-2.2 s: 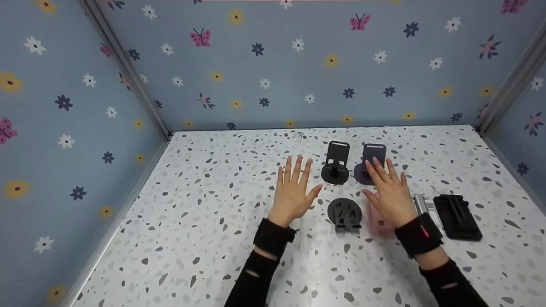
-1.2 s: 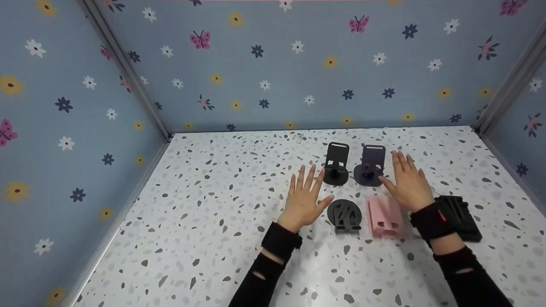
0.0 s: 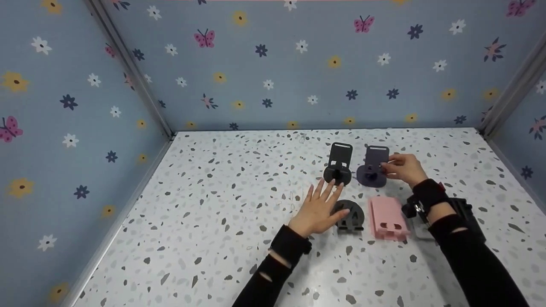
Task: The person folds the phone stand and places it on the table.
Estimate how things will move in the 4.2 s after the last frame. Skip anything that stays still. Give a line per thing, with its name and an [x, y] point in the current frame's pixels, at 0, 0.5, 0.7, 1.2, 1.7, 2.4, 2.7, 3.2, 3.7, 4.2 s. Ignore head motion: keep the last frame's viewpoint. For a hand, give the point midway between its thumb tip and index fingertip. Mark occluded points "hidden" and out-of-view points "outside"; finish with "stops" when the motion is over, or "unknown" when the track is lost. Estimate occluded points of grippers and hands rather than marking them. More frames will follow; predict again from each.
purple folding phone stand: [375, 166] [376, 166] [375, 163] [367, 169] [351, 180] stops
right hand: [377, 160] [379, 160] [379, 157] [371, 166] [358, 177] [357, 180] [355, 182] [356, 182] [359, 185] [354, 190]

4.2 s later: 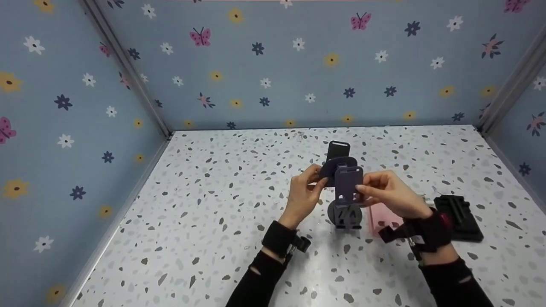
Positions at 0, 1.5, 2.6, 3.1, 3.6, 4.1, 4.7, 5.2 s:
right hand: [351, 188] [348, 182] [345, 170] [345, 169] [344, 171] [343, 172] stops

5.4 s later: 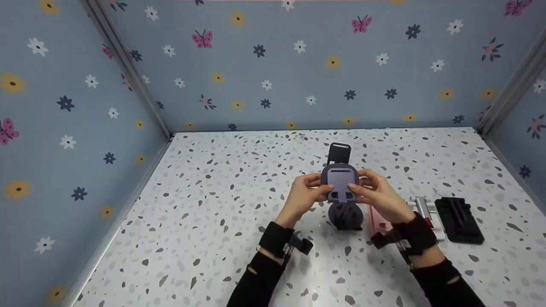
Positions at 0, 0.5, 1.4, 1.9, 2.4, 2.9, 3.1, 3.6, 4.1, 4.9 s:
purple folding phone stand: [340, 183] [340, 185] [331, 188] [311, 205] [310, 212] [308, 215] stops
left hand: [326, 177] [326, 181] [317, 182] [298, 197] [297, 204] [293, 209] [292, 211] [289, 209] [287, 187] [287, 186]
right hand: [342, 178] [341, 180] [350, 174] [355, 179] stops

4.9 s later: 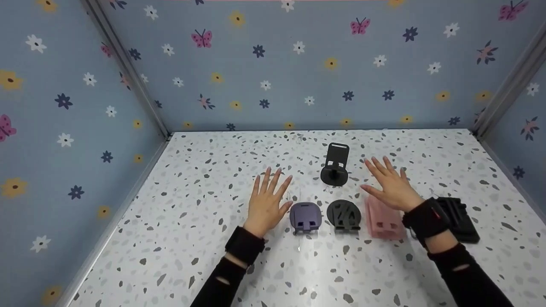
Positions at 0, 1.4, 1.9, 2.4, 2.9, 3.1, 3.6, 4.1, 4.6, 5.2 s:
black round-base phone stand with slotted plate: [335, 165] [336, 164] [337, 166] [332, 165] [326, 168] [324, 171] [319, 176] [318, 177] [316, 176] [313, 178]
left hand: [285, 186] [291, 180] [293, 181] [296, 182] [299, 177] [300, 178] [299, 185] [298, 184] [296, 179] [290, 174]
right hand: [357, 169] [340, 156] [338, 158] [335, 156] [330, 160] [327, 163] [324, 169] [323, 172] [324, 173] [322, 181]

